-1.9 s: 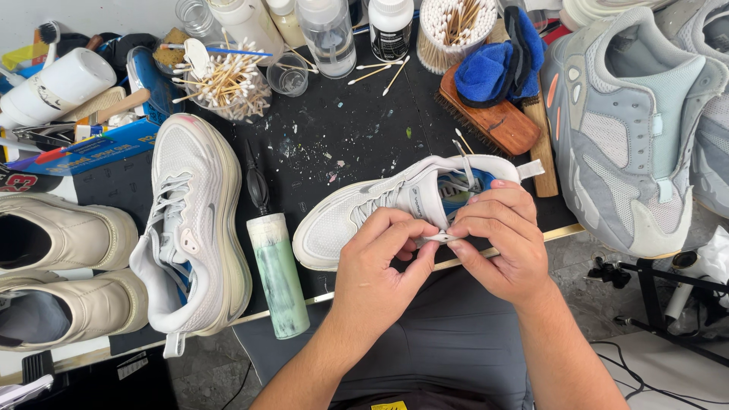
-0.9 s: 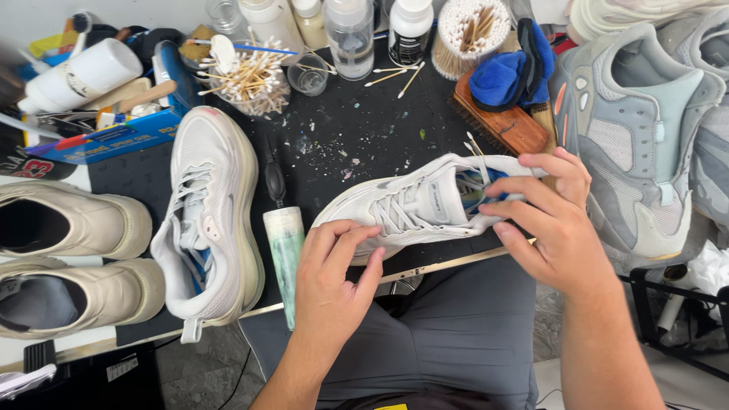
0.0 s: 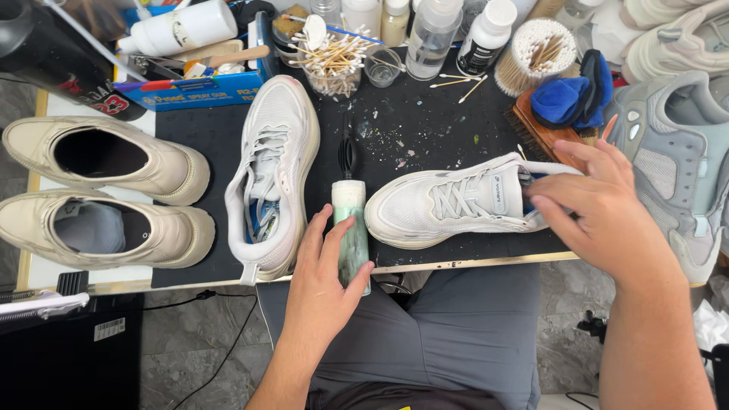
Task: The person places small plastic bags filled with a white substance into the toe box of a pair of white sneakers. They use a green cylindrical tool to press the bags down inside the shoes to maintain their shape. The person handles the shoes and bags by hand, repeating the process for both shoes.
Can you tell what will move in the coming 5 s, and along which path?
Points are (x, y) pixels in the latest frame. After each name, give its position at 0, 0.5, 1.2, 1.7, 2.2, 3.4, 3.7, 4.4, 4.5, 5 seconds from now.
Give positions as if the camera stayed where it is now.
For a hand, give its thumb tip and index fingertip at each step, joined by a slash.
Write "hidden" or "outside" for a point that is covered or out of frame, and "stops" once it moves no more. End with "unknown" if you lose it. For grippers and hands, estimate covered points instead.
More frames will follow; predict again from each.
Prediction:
white running sneaker: (469, 200) (481, 188) (485, 151) stops
green cylindrical hand pump: (351, 233) (343, 238) (403, 294) (395, 239) (397, 238) (394, 243) stops
clear plastic air bag: (91, 228) (91, 228) (91, 228) (91, 228) (52, 217) (100, 208) (102, 207) (70, 214) (69, 214) (31, 226)
left hand: (369, 267)/(348, 219) (371, 260)/(338, 212) (417, 347)/(372, 263) (101, 221)/(75, 230) (82, 221)/(73, 223) (102, 218)/(99, 210) (106, 213)/(85, 213) (43, 205)/(31, 192) (33, 204)/(20, 192) outside
right hand: (541, 204)/(538, 197) (528, 241)/(572, 224) (416, 254)/(411, 214) (383, 210)/(371, 181) (390, 213)/(379, 186) (384, 221)/(376, 193) stops

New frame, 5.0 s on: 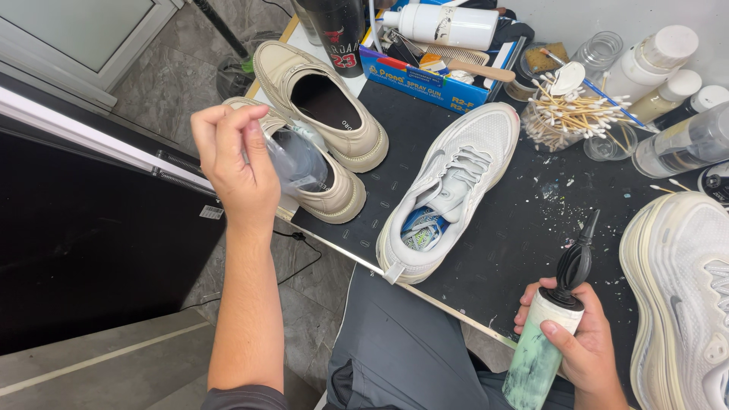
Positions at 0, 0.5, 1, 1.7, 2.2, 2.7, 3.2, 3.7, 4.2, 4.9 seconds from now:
green cylindrical hand pump: (541, 345) (542, 347) (541, 351) (516, 379) (531, 392) (548, 394) outside outside stops
clear plastic air bag: (285, 163) (310, 196) (306, 200) (371, 245) (574, 300) (583, 344) (587, 329) (585, 320) (591, 336) (579, 331)
left hand: (258, 118)/(267, 109) (310, 161)/(298, 150) (318, 167)/(299, 160) (389, 206)/(380, 159) (577, 295)/(576, 228) (556, 343)/(534, 339) (568, 333)/(577, 307) (575, 298)/(584, 289) (568, 307)/(594, 301) (576, 305)/(585, 298)
right hand: (545, 320)/(546, 285) (545, 321)/(547, 286) (543, 323)/(546, 289) (515, 352)/(513, 335) (550, 350)/(549, 337) (580, 342)/(579, 329) (590, 343)/(585, 320) (549, 372)/(549, 335) (558, 367)/(569, 324) (556, 365)/(583, 325)

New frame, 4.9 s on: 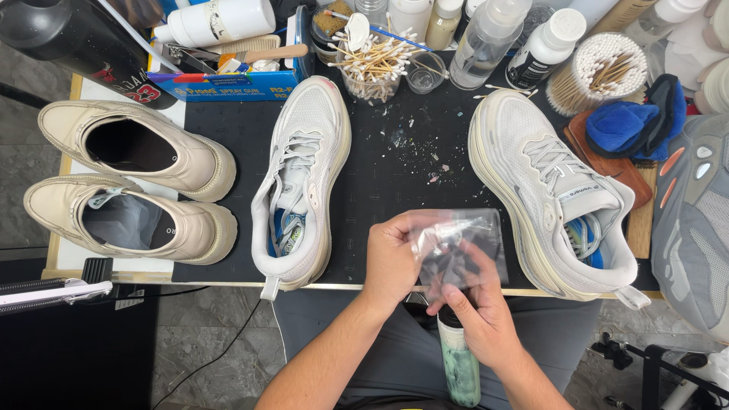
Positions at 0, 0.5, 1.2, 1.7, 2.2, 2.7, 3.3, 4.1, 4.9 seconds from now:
green cylindrical hand pump: (459, 354) (459, 352) (450, 346) (451, 348) (453, 348) (453, 354) (458, 362) outside outside
clear plastic air bag: (460, 248) (466, 214) (456, 200) (449, 195) (447, 188) (458, 211) (467, 227) outside outside
left hand: (441, 230)/(447, 220) (458, 250)/(442, 203) (453, 250)/(446, 213) (448, 241)/(445, 209) (454, 246)/(448, 208) (459, 268)/(454, 223) (467, 285)/(448, 221) outside outside
right hand: (447, 290)/(459, 242) (463, 286)/(467, 246) (470, 236)/(463, 233) (472, 234)/(465, 238) (469, 235)/(461, 234) (473, 259)/(467, 254) (474, 256)/(444, 250) (661, 380)/outside outside

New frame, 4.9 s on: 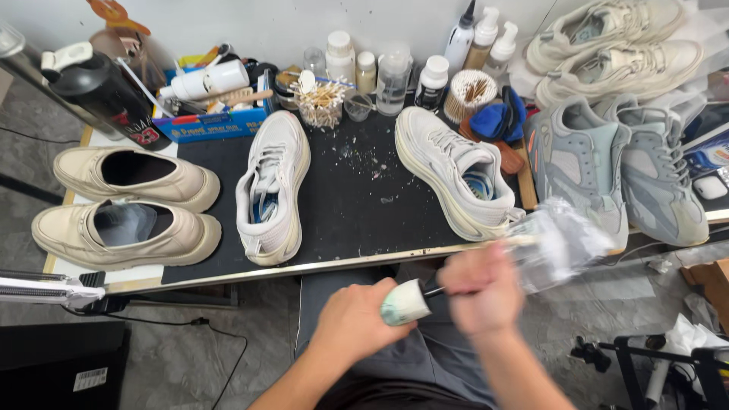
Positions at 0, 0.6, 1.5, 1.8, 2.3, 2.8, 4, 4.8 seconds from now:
green cylindrical hand pump: (399, 305) (389, 312) (372, 309) (331, 307) (337, 297) (334, 308) (362, 319) (360, 319)
clear plastic air bag: (556, 245) (535, 268) (498, 255) (556, 235) (527, 237) (479, 255) (480, 241) (483, 238)
left hand: (408, 329)/(389, 306) (399, 331)/(384, 309) (383, 327)/(367, 310) (351, 324)/(338, 307) (363, 305)/(345, 288) (360, 321)/(343, 303) (396, 328)/(402, 274) (396, 326)/(392, 285)
right hand: (517, 236)/(505, 275) (467, 249)/(458, 286) (439, 254)/(433, 286) (494, 219)/(484, 259) (471, 231)/(458, 273) (443, 238)/(431, 273) (472, 266)/(465, 220) (495, 241)/(479, 215)

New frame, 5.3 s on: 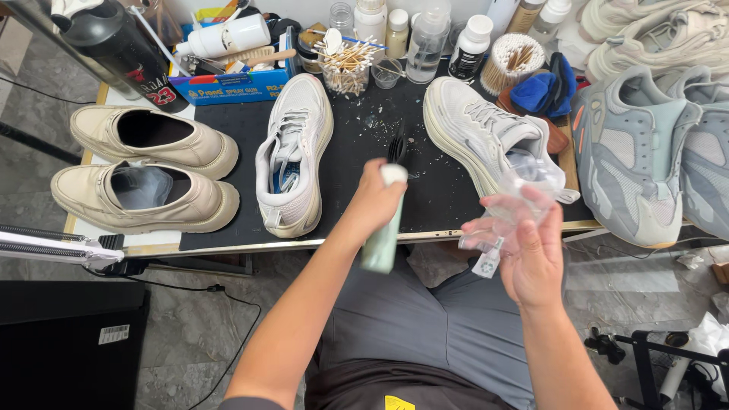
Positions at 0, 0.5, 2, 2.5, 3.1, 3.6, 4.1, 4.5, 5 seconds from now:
white running sneaker: (294, 155) (294, 155) (343, 177) (333, 168) (345, 170) (368, 184) (364, 188) (360, 184) (363, 182)
green cylindrical hand pump: (385, 216) (394, 156) stops
clear plastic air bag: (513, 212) (478, 210) (424, 212) (336, 261) (394, 228) (441, 192) (433, 182) (403, 192) (395, 184)
left hand: (405, 178)/(382, 153) (369, 177)/(363, 161) (349, 165)/(346, 158) (301, 110)/(308, 104) (340, 172)/(345, 173) (282, 150)/(267, 155) (381, 193)/(366, 158) (375, 175)/(369, 161) (380, 160)/(377, 154)
right hand: (532, 223)/(526, 190) (496, 217)/(508, 200) (428, 251)/(448, 196) (356, 292)/(356, 232) (418, 252)/(411, 195) (448, 216)/(455, 161) (427, 205)/(440, 157) (405, 213)/(409, 174) (403, 195)/(406, 174)

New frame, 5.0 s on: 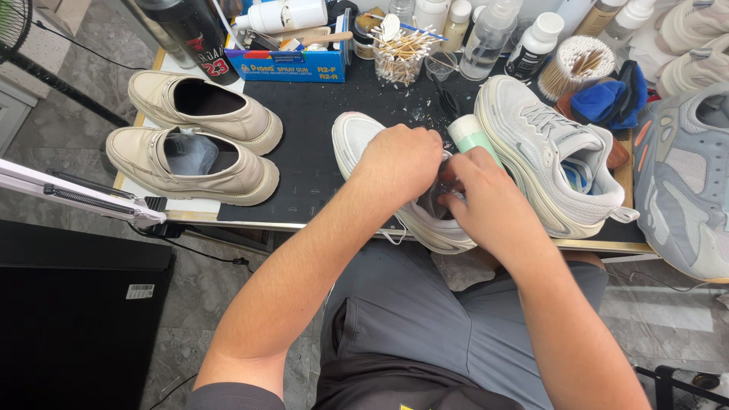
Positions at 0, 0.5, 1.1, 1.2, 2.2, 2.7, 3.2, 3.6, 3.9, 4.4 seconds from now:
white running sneaker: (404, 182) (403, 188) (401, 186) (401, 186) (399, 185) (401, 185) (404, 182) (397, 189) (385, 183) (363, 166)
left hand: (425, 162)/(422, 155) (374, 124)/(364, 135) (310, 130)/(343, 121) (307, 133)/(339, 119) (303, 116)/(334, 114) (305, 120)/(339, 118) (348, 131)/(348, 126) (340, 157)/(327, 145) (371, 213)/(346, 186) (399, 206)/(390, 209)
right hand: (447, 200)/(452, 180) (436, 181)/(451, 163) (406, 159)/(415, 122) (405, 160)/(412, 117) (404, 161)/(412, 118) (403, 161)/(414, 122) (388, 182)/(418, 128) (442, 200)/(455, 157) (416, 217)/(446, 171) (387, 220)/(412, 166)

